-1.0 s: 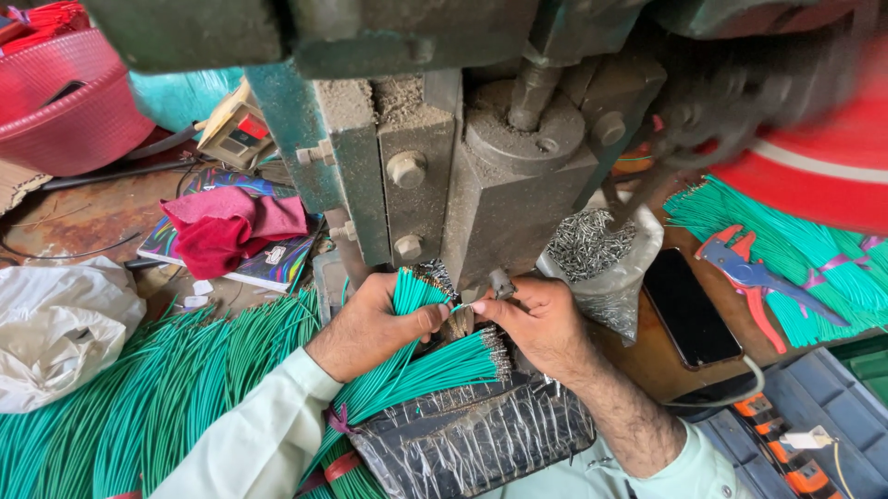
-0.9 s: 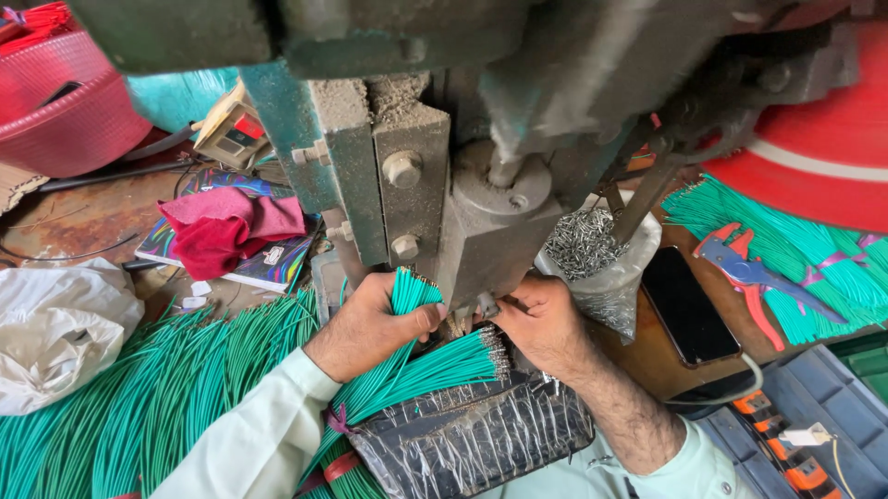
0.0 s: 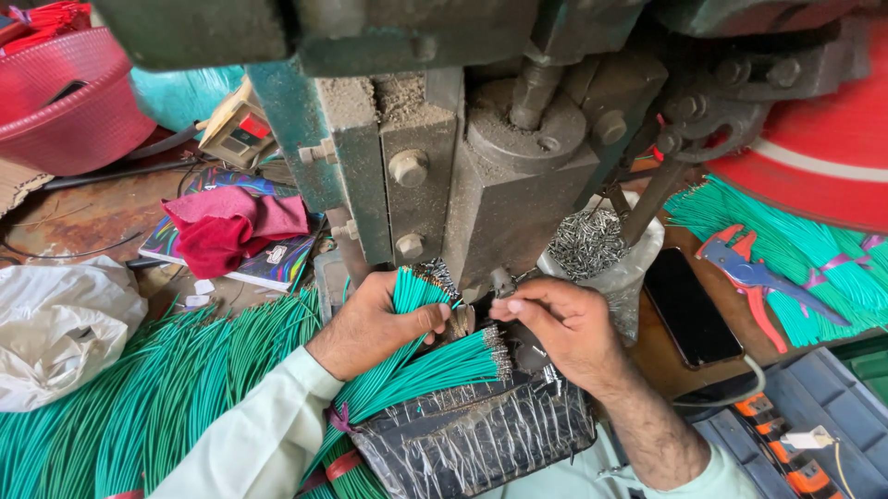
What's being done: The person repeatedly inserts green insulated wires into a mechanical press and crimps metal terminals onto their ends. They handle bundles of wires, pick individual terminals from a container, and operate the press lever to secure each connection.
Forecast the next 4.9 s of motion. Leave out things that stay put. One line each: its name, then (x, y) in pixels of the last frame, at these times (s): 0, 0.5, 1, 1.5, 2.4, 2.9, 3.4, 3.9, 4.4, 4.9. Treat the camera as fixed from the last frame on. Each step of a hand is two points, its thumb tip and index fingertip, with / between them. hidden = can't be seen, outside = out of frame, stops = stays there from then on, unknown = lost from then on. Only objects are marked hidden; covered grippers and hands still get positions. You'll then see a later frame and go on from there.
small metal terminal: (512, 306) (470, 305) hidden hidden hidden hidden hidden hidden hidden hidden
small metal terminal: hidden hidden hidden hidden hidden hidden hidden (552, 362) (479, 304) hidden
right hand: (513, 307)/(502, 297) (482, 305)/(483, 305) (552, 347)/(546, 336) (504, 306)/(491, 302) (530, 342)/(522, 329) (504, 308)/(492, 303) (484, 305)/(480, 304) (558, 362)/(552, 350) (493, 307)/(486, 300) (481, 305)/(481, 305)

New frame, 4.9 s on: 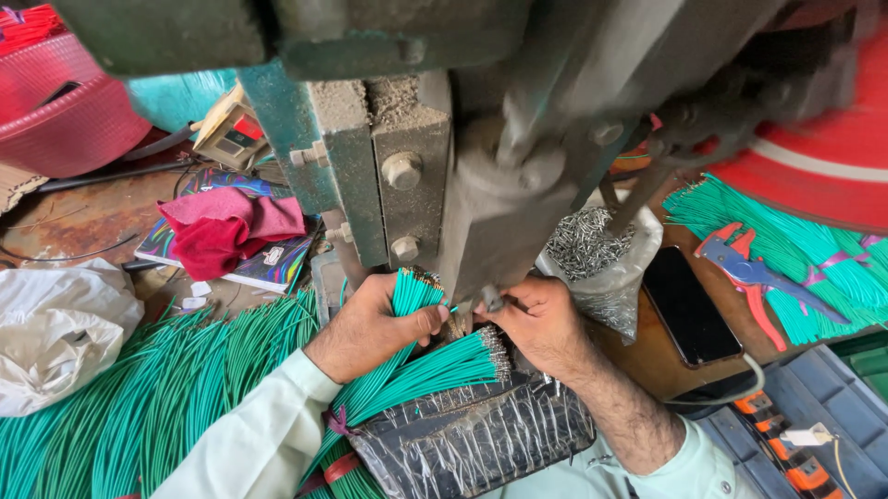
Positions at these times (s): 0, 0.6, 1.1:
small metal terminal: hidden (546, 371) (517, 307)
right hand: (480, 305)/(479, 305) (544, 379)/(543, 362) (526, 309)/(517, 302)

